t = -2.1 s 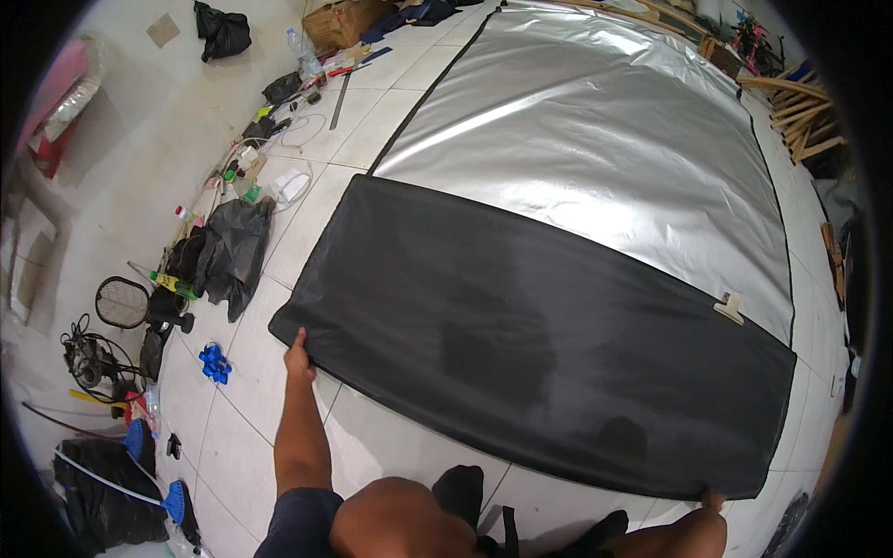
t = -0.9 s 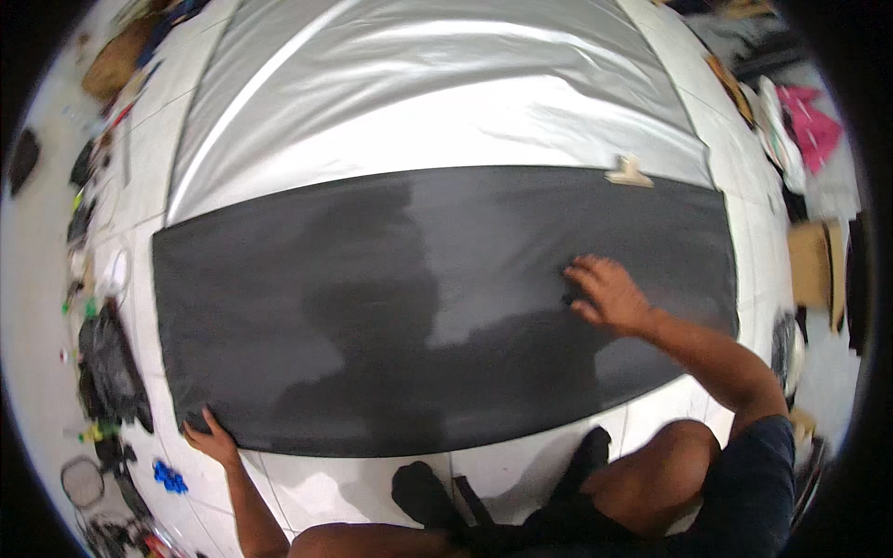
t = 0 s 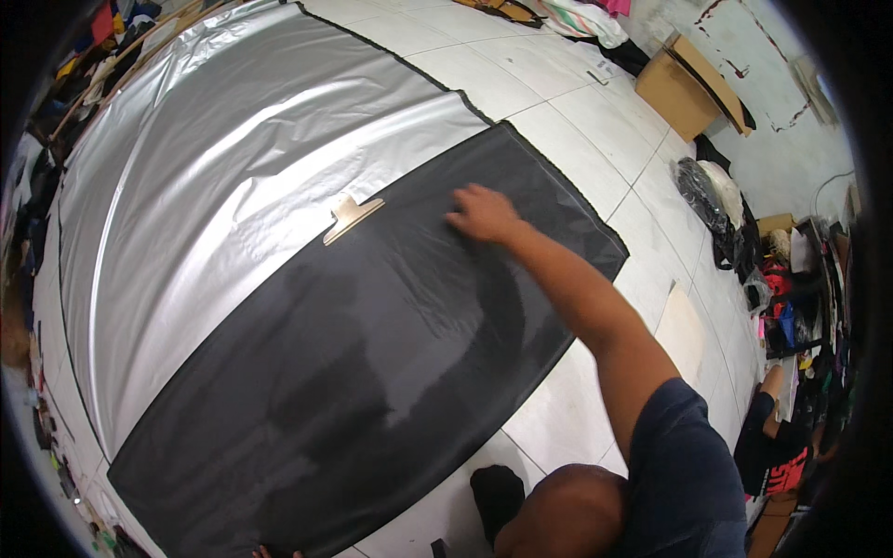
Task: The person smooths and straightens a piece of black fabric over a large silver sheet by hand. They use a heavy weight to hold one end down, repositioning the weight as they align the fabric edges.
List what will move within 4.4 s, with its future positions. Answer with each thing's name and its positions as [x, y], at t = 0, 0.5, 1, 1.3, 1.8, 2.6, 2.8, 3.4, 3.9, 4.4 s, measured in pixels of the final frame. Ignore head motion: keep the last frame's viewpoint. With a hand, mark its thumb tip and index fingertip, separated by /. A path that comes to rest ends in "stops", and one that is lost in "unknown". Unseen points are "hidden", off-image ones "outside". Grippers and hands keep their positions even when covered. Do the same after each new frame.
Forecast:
black and silver fabric sheet: [377, 349] [306, 406] [306, 412] [349, 386] [364, 370] [325, 413] [354, 471] [288, 422] [281, 343] [302, 344]
large metal bulldog clip: [352, 218] [354, 186] [468, 365] [549, 498] [553, 412] [351, 179] stops
left hand: [298, 553]/[259, 545] [305, 548]/[264, 541] [294, 549]/[262, 546] outside outside outside outside [216, 519]/[185, 513] [248, 500]/[215, 488] [259, 511]/[226, 500]
right hand: [454, 218]/[461, 197] [347, 174]/[362, 167] [495, 319]/[508, 301] [588, 459]/[590, 447] [570, 395]/[560, 404] [603, 308]/[601, 303] [661, 307]/[661, 292] [449, 358]/[443, 324] [410, 372]/[406, 322] unknown

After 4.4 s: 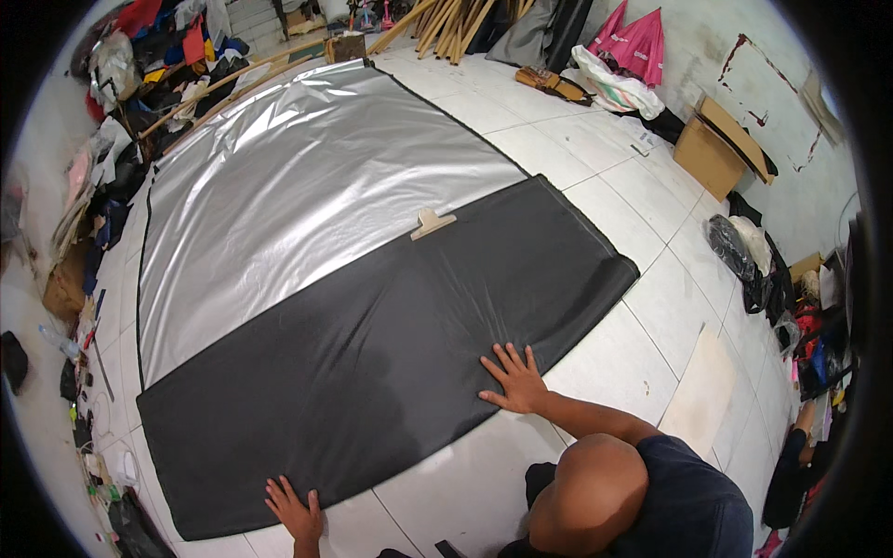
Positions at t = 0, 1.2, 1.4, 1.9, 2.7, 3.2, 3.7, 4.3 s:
black and silver fabric sheet: [384, 356] [337, 402] [325, 416] [328, 419] [420, 372] [499, 334] [507, 326] [502, 321]
left hand: [311, 493]/[280, 480] [238, 536]/[245, 532] [216, 547]/[227, 545] outside [285, 550]/[279, 547] [249, 413]/[236, 398] [310, 317]/[308, 311] [324, 322]/[311, 307]

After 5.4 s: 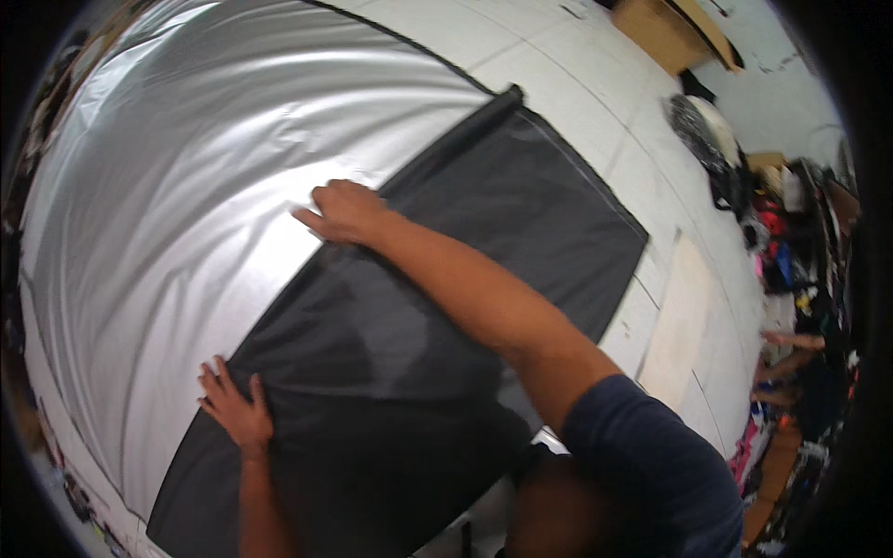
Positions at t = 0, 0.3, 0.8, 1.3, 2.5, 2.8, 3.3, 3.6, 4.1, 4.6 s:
black and silver fabric sheet: [419, 363] [404, 368] [380, 375] [370, 368] outside [324, 477] [279, 372] [290, 345] [306, 378] [274, 428]
large metal bulldog clip: [360, 216] [365, 216] [596, 409] [575, 383] [280, 201] stops
right hand: [306, 212]/[326, 206] [382, 189]/[398, 184] [604, 396]/[592, 396] [590, 385]/[578, 393] [702, 219]/[691, 196] [496, 194]/[517, 145] [432, 372]/[420, 327] unknown

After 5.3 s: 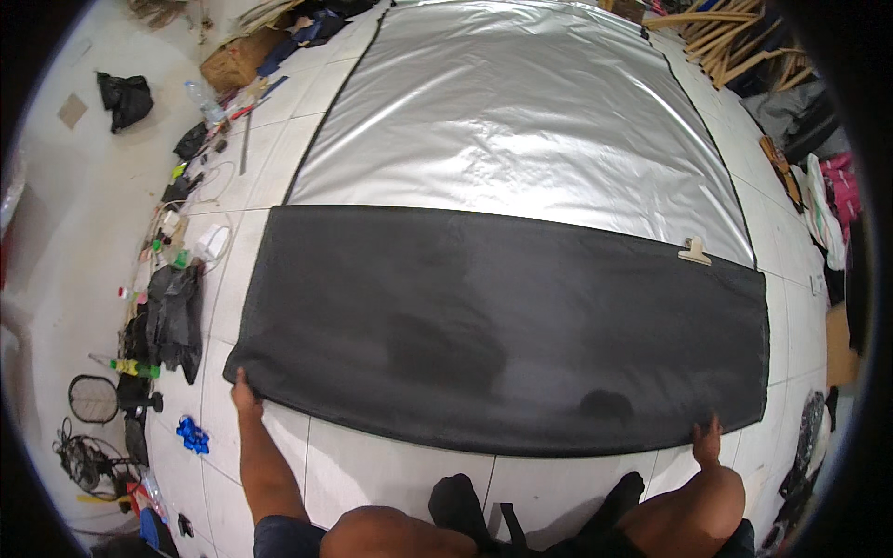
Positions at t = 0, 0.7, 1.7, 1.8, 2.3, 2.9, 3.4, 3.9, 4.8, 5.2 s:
black and silver fabric sheet: [509, 328] [591, 351] [663, 353] [609, 359] [607, 347] [570, 349] [574, 351] [583, 344] [604, 362] [606, 309]
large metal bulldog clip: [695, 252] [695, 252] [695, 252] [695, 252] [702, 252] [700, 481] [706, 455] [698, 233] stops
left hand: [240, 367]/[248, 367] [362, 388]/[338, 367] [459, 433]/[430, 387] [462, 432]/[435, 385] [464, 433]/[441, 388] [312, 392]/[315, 371] [334, 403]/[338, 406] [315, 382]/[325, 376] [387, 256]/[342, 240] [446, 391]/[422, 356]
right hand: [699, 425]/[713, 412] [652, 425]/[674, 402] [714, 277]/[726, 262] [696, 246]/[710, 232] [709, 221]/[705, 232] [687, 491]/[672, 498] [682, 474]/[668, 478] [719, 438]/[710, 437] [753, 335]/[750, 330] [654, 404]/[672, 378]

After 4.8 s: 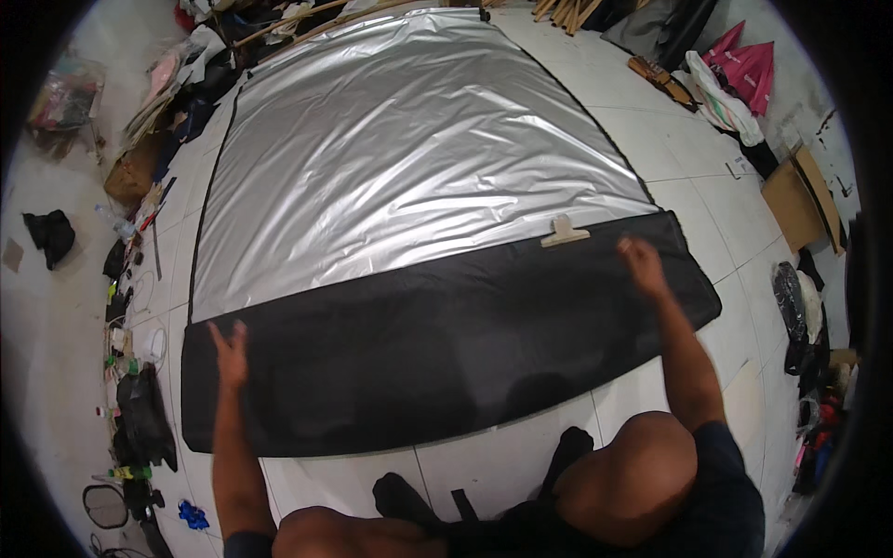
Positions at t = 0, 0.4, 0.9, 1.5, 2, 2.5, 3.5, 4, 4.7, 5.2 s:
black and silver fabric sheet: [446, 346] [445, 297] [441, 281] [404, 315] [392, 327] [364, 347] [403, 353] [517, 305] [569, 296] [579, 283]
left hand: [244, 328]/[213, 327] [336, 420]/[305, 397] [331, 397]/[302, 375] [280, 426]/[279, 439] [266, 437]/[265, 434] [212, 454]/[222, 453] [252, 473]/[266, 479] [275, 421]/[260, 418] [383, 237]/[380, 231] [404, 236]/[394, 227]
right hand: [623, 250]/[622, 246] [543, 360]/[552, 328] [526, 331]/[533, 301] [622, 344]/[622, 356] [632, 336]/[624, 333] [642, 346]/[648, 347] [644, 366]/[640, 371] [649, 356]/[642, 365] [698, 316]/[696, 326] [685, 284]/[694, 283]

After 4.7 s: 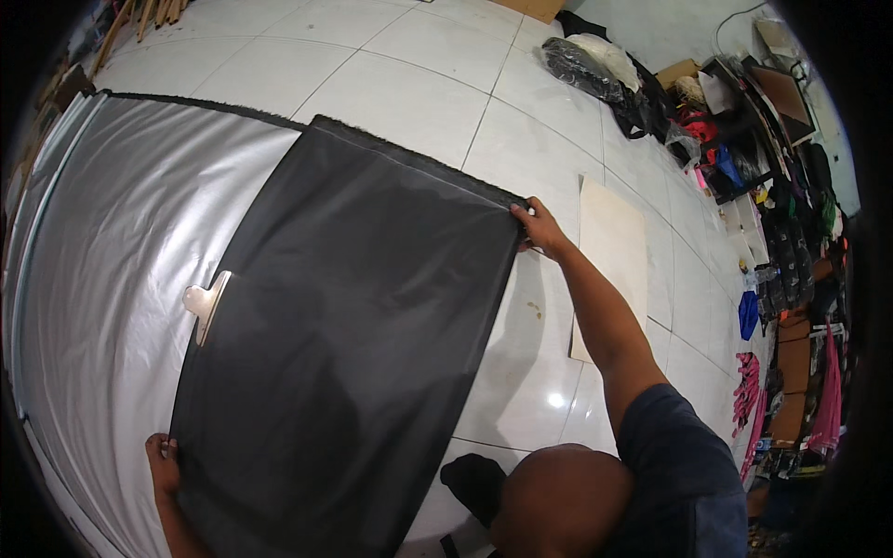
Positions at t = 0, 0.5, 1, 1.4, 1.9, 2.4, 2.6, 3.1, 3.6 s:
black and silver fabric sheet: [335, 349] [326, 345] [313, 390] [333, 368] [341, 340] [369, 307] [380, 291] [382, 297] [358, 325]
large metal bulldog clip: [208, 304] [208, 304] [217, 314] [191, 273] [526, 380] stops
left hand: [169, 446]/[163, 439] [174, 446]/[163, 441] [180, 445]/[168, 437] [181, 445]/[167, 437] [186, 370]/[169, 361] [287, 152]/[274, 155] [308, 124]/[301, 127] [306, 125]/[294, 136] [312, 248]/[309, 224]
right hand: [511, 205]/[516, 210] [465, 195]/[478, 180] [188, 315]/[191, 295] [179, 290]/[204, 284] [514, 303]/[528, 305] [511, 216]/[521, 218] stops

